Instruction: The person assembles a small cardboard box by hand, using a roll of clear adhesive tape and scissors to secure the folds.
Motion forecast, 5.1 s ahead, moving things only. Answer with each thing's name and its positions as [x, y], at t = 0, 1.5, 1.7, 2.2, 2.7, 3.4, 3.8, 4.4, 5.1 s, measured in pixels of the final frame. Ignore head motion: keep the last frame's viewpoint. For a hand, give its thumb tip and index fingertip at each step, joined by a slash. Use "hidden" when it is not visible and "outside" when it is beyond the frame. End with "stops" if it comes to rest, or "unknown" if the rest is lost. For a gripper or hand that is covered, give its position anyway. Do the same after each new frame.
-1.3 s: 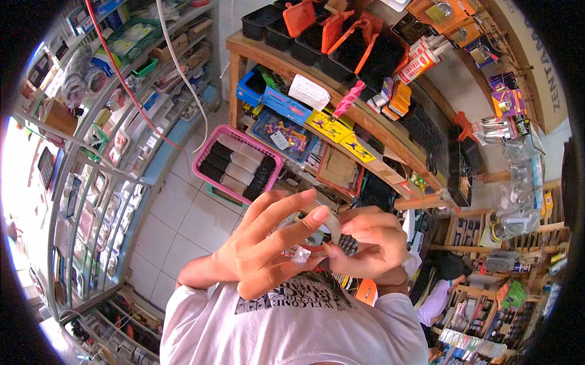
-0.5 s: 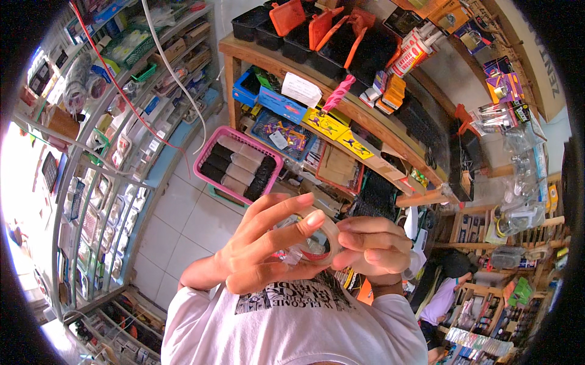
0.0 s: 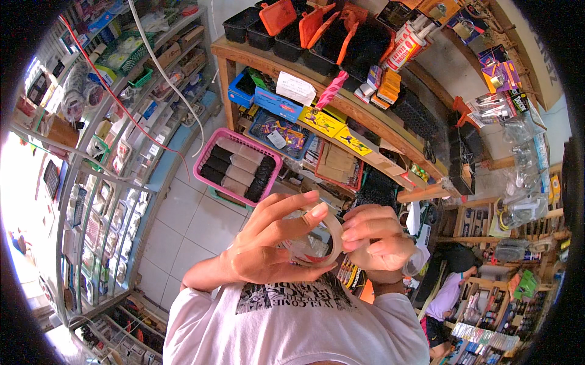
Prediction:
roll of clear tape: [313, 236] [309, 224] [306, 219] [318, 200] [376, 194] [430, 152] [437, 152] stops
black bubble-wrapped package: [416, 113] [416, 113] [416, 113] [416, 113] [416, 113] [416, 113] [416, 113] [416, 113] [402, 112]
left hand: [327, 263]/[281, 256] [330, 250]/[288, 222] [329, 250]/[285, 217] [335, 234]/[300, 191] [378, 229]/[380, 187] [398, 153]/[398, 152] [412, 144]/[411, 154] [424, 158]/[418, 165] [428, 97]/[424, 87]
right hand: [335, 251]/[361, 246] [339, 226]/[366, 211] [338, 225]/[368, 215] [376, 242]/[432, 224] [383, 216]/[381, 206] [434, 167]/[436, 160] [440, 168]/[448, 157] [425, 176]/[430, 164] [416, 168]/[423, 161]

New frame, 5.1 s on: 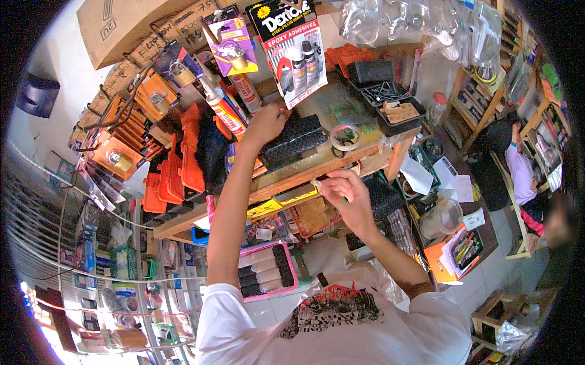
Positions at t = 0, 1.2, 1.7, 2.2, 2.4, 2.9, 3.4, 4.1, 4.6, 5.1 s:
black bubble-wrapped package: [294, 140] [297, 139] [295, 142] [296, 139] [296, 139] [296, 139] [295, 140] [296, 136] [294, 138] [311, 225]
left hand: [288, 110]/[281, 103] [292, 144]/[286, 134] [290, 147]/[284, 129] [284, 150]/[284, 132] [285, 151]/[289, 136] [287, 152]/[291, 140] [291, 155]/[294, 143] [298, 140]/[291, 123] [299, 147]/[293, 122] [306, 217]/[311, 211]
right hand: [323, 193]/[329, 174] [286, 157]/[310, 115] [320, 150]/[322, 129] [324, 148]/[302, 138] [325, 148]/[301, 139] [326, 150]/[302, 141] [329, 183]/[314, 172] [359, 194]/[346, 184] [370, 200]/[357, 190] [337, 220]/[334, 212]

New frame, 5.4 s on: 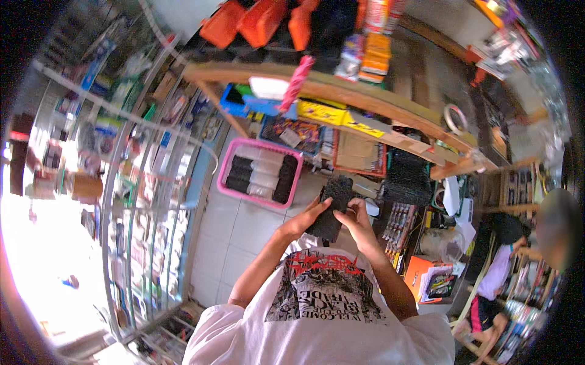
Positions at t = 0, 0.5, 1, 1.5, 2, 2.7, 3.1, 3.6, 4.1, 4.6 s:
black bubble-wrapped package: [331, 208] [286, 222] [271, 207] [232, 177] [229, 182] stops
flattened cardboard box: [358, 152] [358, 152] [358, 152] [358, 152] [358, 152] [358, 152] [358, 152] [358, 152] [356, 145] [363, 167]
left hand: [332, 201]/[333, 197] [285, 218]/[289, 210] [264, 212]/[275, 208] [256, 200]/[242, 200] [257, 200]/[243, 199] [244, 202]/[250, 197] [255, 212]/[247, 212] [271, 257]/[267, 257] [259, 234]/[256, 232] [274, 224]/[275, 221]
right hand: [337, 214]/[348, 205] [295, 226]/[302, 211] [280, 211]/[285, 201] [235, 180]/[237, 167] [235, 189]/[231, 181] [243, 198]/[239, 183] [261, 194]/[261, 183] [368, 150]/[380, 149] [373, 150]/[377, 151] [385, 181]/[383, 181]

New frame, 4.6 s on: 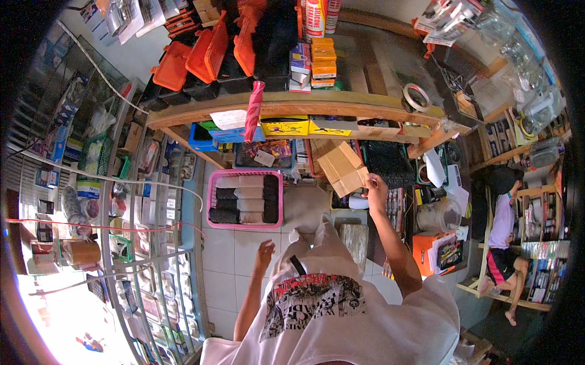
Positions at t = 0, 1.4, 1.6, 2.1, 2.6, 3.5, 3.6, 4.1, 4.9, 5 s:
flattened cardboard box: [343, 169] [240, 277] [241, 273] [244, 273] [245, 276] [255, 301] [256, 300] [252, 296] [260, 298] [260, 299]
left hand: [272, 244]/[272, 241] [226, 290]/[223, 267] [228, 287]/[225, 265] [231, 288]/[225, 264] [231, 287]/[226, 263] [245, 305]/[238, 283] [245, 305]/[239, 283] [245, 302]/[239, 279] [252, 307]/[244, 295] [253, 309]/[244, 297]
right hand: [367, 176]/[366, 176] [310, 272]/[292, 218] [310, 267]/[294, 216] [306, 270]/[291, 225] [310, 268]/[293, 221] [303, 264]/[300, 251] [306, 269]/[303, 248] [307, 278]/[294, 256] [312, 279]/[307, 266] [315, 283]/[308, 271]

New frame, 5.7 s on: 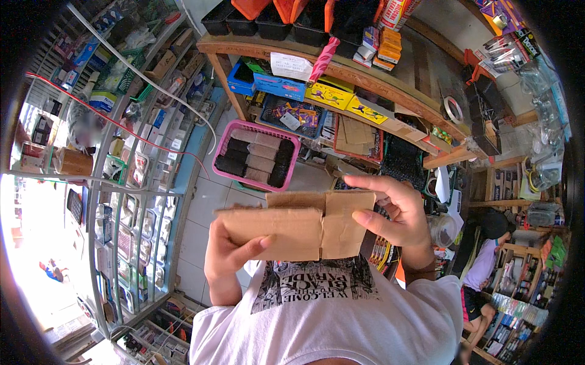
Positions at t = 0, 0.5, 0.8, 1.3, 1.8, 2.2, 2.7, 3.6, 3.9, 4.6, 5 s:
flattened cardboard box: [296, 227] [305, 228] [304, 234] [300, 234] [296, 237] [295, 241] [295, 234] [302, 222] [314, 206] [308, 145] [297, 144]
left hand: [269, 241]/[260, 218] [302, 213]/[304, 190] [310, 217]/[305, 203] [313, 215]/[298, 207] [304, 205]/[302, 197] [306, 206]/[307, 200] [306, 199]/[308, 193] [315, 196]/[312, 187] [306, 177]/[306, 177] [325, 127]/[336, 131] [312, 122]/[325, 122]
right hand: [356, 220]/[347, 184] [344, 207]/[330, 169] [345, 215]/[329, 180] [340, 213]/[319, 176] [342, 204]/[326, 167] [339, 212]/[313, 204] [334, 200]/[328, 197] [358, 184]/[360, 158] [421, 158]/[438, 137] [472, 140]/[478, 157] [437, 150]/[448, 147]

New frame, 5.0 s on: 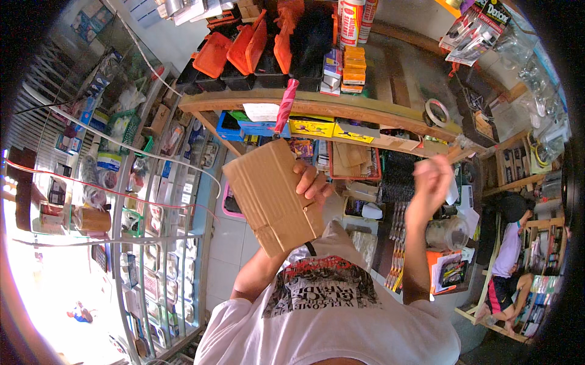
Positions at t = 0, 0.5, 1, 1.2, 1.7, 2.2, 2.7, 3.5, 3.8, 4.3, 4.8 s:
flattened cardboard box: [273, 196] [258, 217] [254, 213] [244, 216] [244, 196] [239, 207] [237, 237] [226, 250] [225, 272] [243, 303] [246, 305]
left hand: [285, 171]/[295, 171] [259, 184]/[270, 184] [259, 184]/[268, 181] [242, 185]/[249, 180] [248, 152]/[253, 152] [239, 155]/[247, 152] [210, 199]/[224, 194] [197, 216]/[210, 213] [198, 253]/[206, 239] [208, 311]/[208, 307] [205, 318]/[211, 313]
right hand: [421, 167]/[434, 158] [310, 228]/[328, 190] [329, 228]/[341, 208] [412, 177]/[424, 166] [462, 142]/[465, 145] [460, 157]/[463, 161] [320, 249]/[324, 207] [294, 274]/[308, 220] [299, 279]/[319, 234] [299, 271]/[304, 242] [311, 260]/[300, 263]

